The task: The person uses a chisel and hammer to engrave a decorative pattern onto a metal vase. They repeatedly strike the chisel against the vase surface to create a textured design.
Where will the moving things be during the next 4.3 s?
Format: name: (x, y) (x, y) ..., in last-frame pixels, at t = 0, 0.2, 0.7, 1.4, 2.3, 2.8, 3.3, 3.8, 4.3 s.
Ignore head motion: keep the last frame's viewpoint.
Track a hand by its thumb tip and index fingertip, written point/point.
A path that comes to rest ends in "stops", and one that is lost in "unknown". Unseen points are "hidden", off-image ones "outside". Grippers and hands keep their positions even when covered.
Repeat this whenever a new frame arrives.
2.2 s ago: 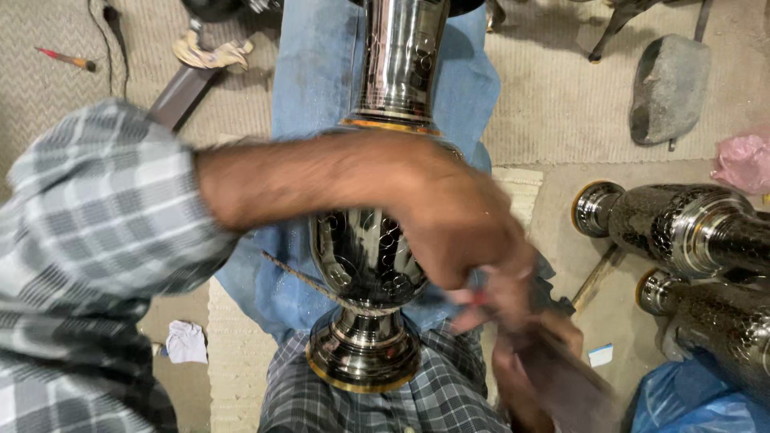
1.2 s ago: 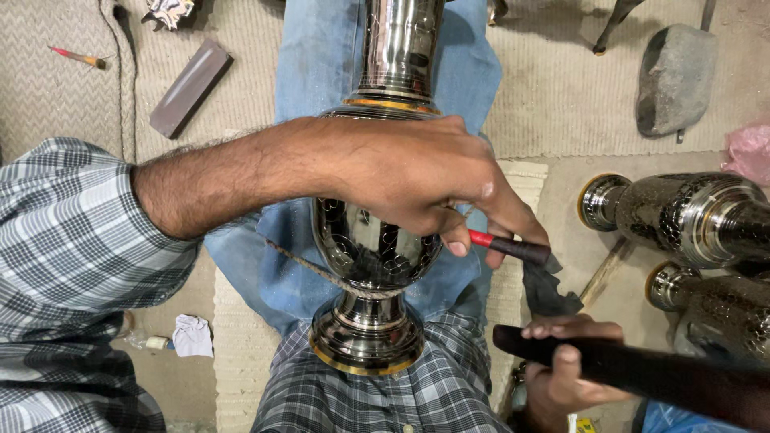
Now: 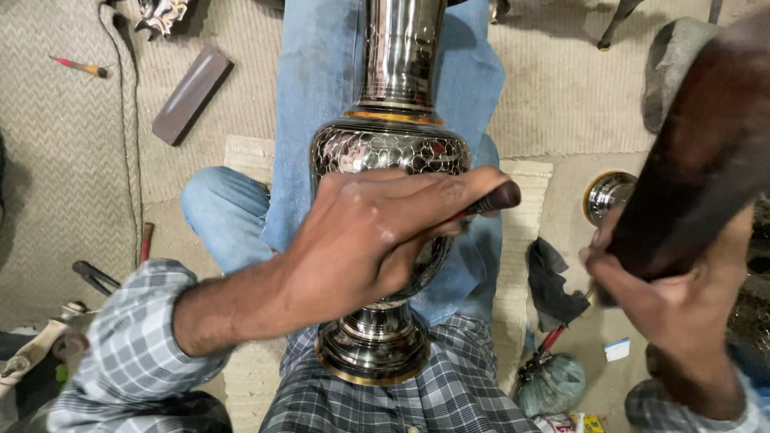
red chisel with dark handle: (487, 201) (472, 189) (406, 191) (499, 215) (493, 278) (483, 294) (481, 292) (485, 248) (391, 223)
dark wooden mallet bar: (692, 162) (687, 114) (544, 153) (679, 196) (571, 311) (612, 337) (591, 338) (591, 239) (603, 119)
left hand: (434, 201)/(498, 166) (441, 210)/(473, 152) (418, 198)/(397, 154) (442, 210)/(513, 184) (454, 284)/(537, 268) (447, 301)/(535, 306) (442, 287)/(513, 281) (414, 246)/(483, 224) (403, 234)/(390, 193)
right hand: (592, 256)/(631, 202) (616, 237)/(661, 157) (671, 199)/(607, 116) (599, 264)/(658, 219) (523, 312)/(562, 304) (530, 311)/(606, 323) (533, 312)/(576, 312) (571, 291)/(620, 235) (644, 238)/(620, 155)

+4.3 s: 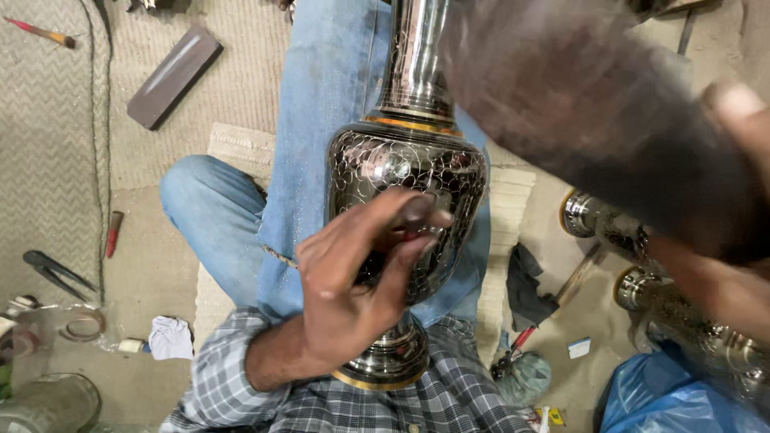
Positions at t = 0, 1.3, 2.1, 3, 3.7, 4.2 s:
red chisel with dark handle: (413, 219) (449, 210) (491, 300) (399, 221) (413, 199) (484, 221)
dark wooden mallet bar: (614, 126) (575, 161) (642, 389) (553, 201) (572, 168) (743, 210)
left hand: (422, 232)/(417, 188) (439, 233)/(451, 181) (460, 304)/(540, 311) (415, 233)/(405, 181) (425, 216)/(421, 165) (439, 230)/(501, 190)
right hand: (644, 243)/(630, 162) (640, 251)/(635, 120) (543, 324)/(567, 324) (666, 261)/(667, 179) (643, 223)/(643, 126) (643, 275)/(662, 239)

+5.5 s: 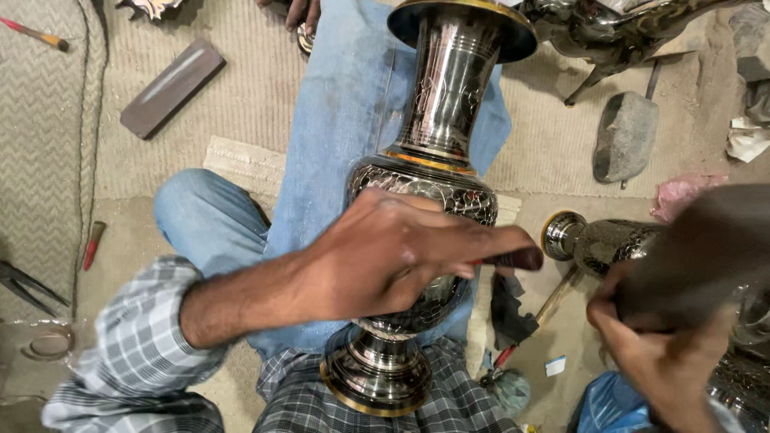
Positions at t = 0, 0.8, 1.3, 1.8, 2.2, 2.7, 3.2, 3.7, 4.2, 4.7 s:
red chisel with dark handle: (508, 259) (412, 242) (391, 218) (470, 218) (518, 257) (511, 299) (516, 300) (518, 289) (440, 210) (473, 223)
dark wooden mallet bar: (698, 259) (510, 206) (643, 97) (625, 171) (694, 248) (586, 334) (629, 354) (625, 344) (587, 227) (523, 215)
left hand: (436, 244)/(515, 236) (424, 244)/(402, 207) (420, 235)/(384, 197) (462, 246)/(476, 196) (466, 259)/(527, 235) (467, 297)/(551, 289) (472, 302)/(545, 296) (460, 262)/(557, 280) (447, 223)/(439, 175) (436, 233)/(422, 204)
right hand: (603, 311)/(647, 266) (643, 244)/(610, 161) (666, 235)/(628, 141) (658, 263)/(662, 148) (601, 312)/(624, 272) (549, 336)/(576, 331) (546, 341)/(596, 342) (562, 332)/(597, 328) (572, 277)/(639, 224) (633, 263)/(619, 196)

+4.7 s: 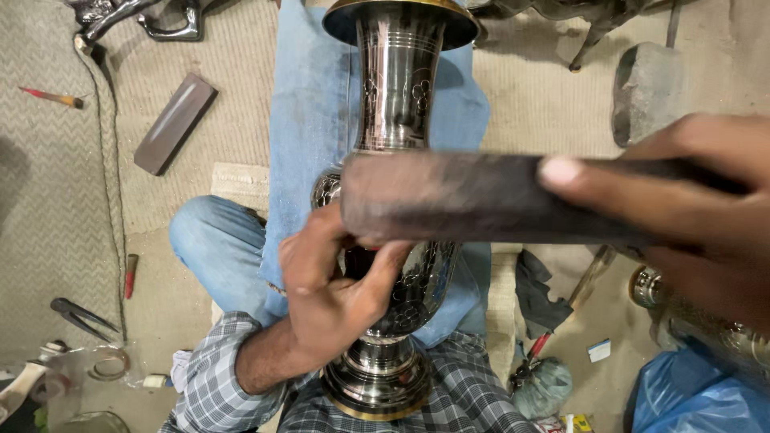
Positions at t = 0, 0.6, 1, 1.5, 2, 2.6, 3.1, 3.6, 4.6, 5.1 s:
red chisel with dark handle: (433, 219) (477, 229) (499, 265) (496, 294) (478, 193) (495, 251) (497, 278) (486, 231) (360, 228) (375, 220)
dark wooden mallet bar: (511, 198) (595, 222) (609, 278) (654, 336) (613, 346) (576, 298) (572, 290) (667, 221) (515, 312) (584, 229)
left hand: (403, 233)/(378, 208) (442, 235)/(491, 202) (434, 260)/(525, 243) (456, 293)/(539, 285) (459, 222)/(508, 179) (475, 261)/(532, 232) (471, 281)/(533, 263) (460, 256)/(513, 203) (377, 253)/(359, 199) (406, 223)/(353, 197)
right hand: (638, 235)/(611, 164) (617, 285)/(648, 222) (582, 308)/(628, 285) (545, 312)/(570, 312) (518, 327)/(583, 314) (494, 324)/(521, 315) (547, 317)/(615, 315) (589, 293)/(653, 248) (458, 305)/(512, 273) (527, 316)/(560, 237)

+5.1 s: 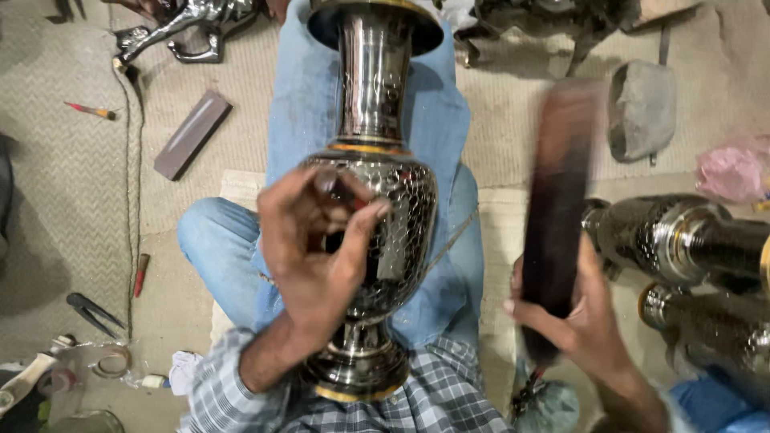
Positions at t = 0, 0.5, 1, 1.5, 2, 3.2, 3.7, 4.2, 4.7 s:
red chisel with dark handle: (344, 195) (335, 215) (370, 202) (407, 188) (373, 191) (451, 205) (459, 214) (384, 221) (420, 244)
dark wooden mallet bar: (558, 216) (458, 154) (465, 174) (522, 147) (524, 121) (532, 205) (577, 262) (564, 323) (643, 386)
left hand: (376, 201)/(322, 170) (371, 223)/(309, 203) (377, 212)/(344, 200) (408, 202)/(400, 163) (389, 206)/(363, 168) (425, 212)/(462, 182) (437, 229)/(484, 206) (386, 248)/(393, 189) (408, 274)/(433, 220)
right hand: (507, 304)/(537, 227) (591, 191)/(525, 130) (583, 192)/(507, 135) (596, 203)/(571, 95) (586, 188)/(589, 96) (552, 263)/(575, 199) (513, 301)/(552, 266) (441, 320)/(488, 293) (576, 352)/(665, 341)

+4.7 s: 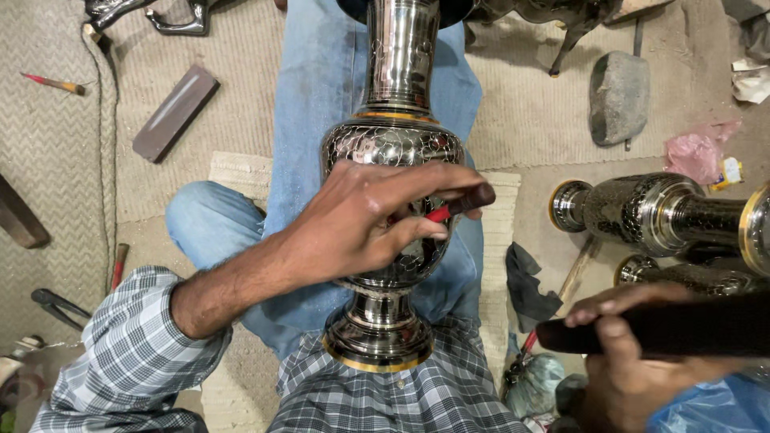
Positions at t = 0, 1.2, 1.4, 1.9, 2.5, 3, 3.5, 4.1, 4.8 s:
red chisel with dark handle: (457, 206) (485, 257) (485, 264) (482, 252) (408, 193) (373, 213) (447, 200) (466, 245) (463, 286)
dark wooden mallet bar: (662, 331) (598, 303) (649, 361) (581, 293) (590, 112) (481, 163) (691, 151) (606, 287) (602, 363)
left hand: (444, 236)/(472, 180) (447, 272)/(533, 251) (445, 273)/(525, 260) (441, 232)/(515, 229) (412, 215)/(408, 165) (387, 215)/(352, 189) (441, 222)/(461, 176) (440, 262)/(497, 236) (428, 272)/(505, 285)
right hand: (596, 307)/(680, 289) (529, 306)/(555, 302) (558, 317)/(596, 318) (542, 294)/(577, 275) (592, 233)/(599, 113) (582, 189)/(497, 103) (571, 281)/(583, 219) (562, 320)/(631, 295) (535, 328)/(542, 332)

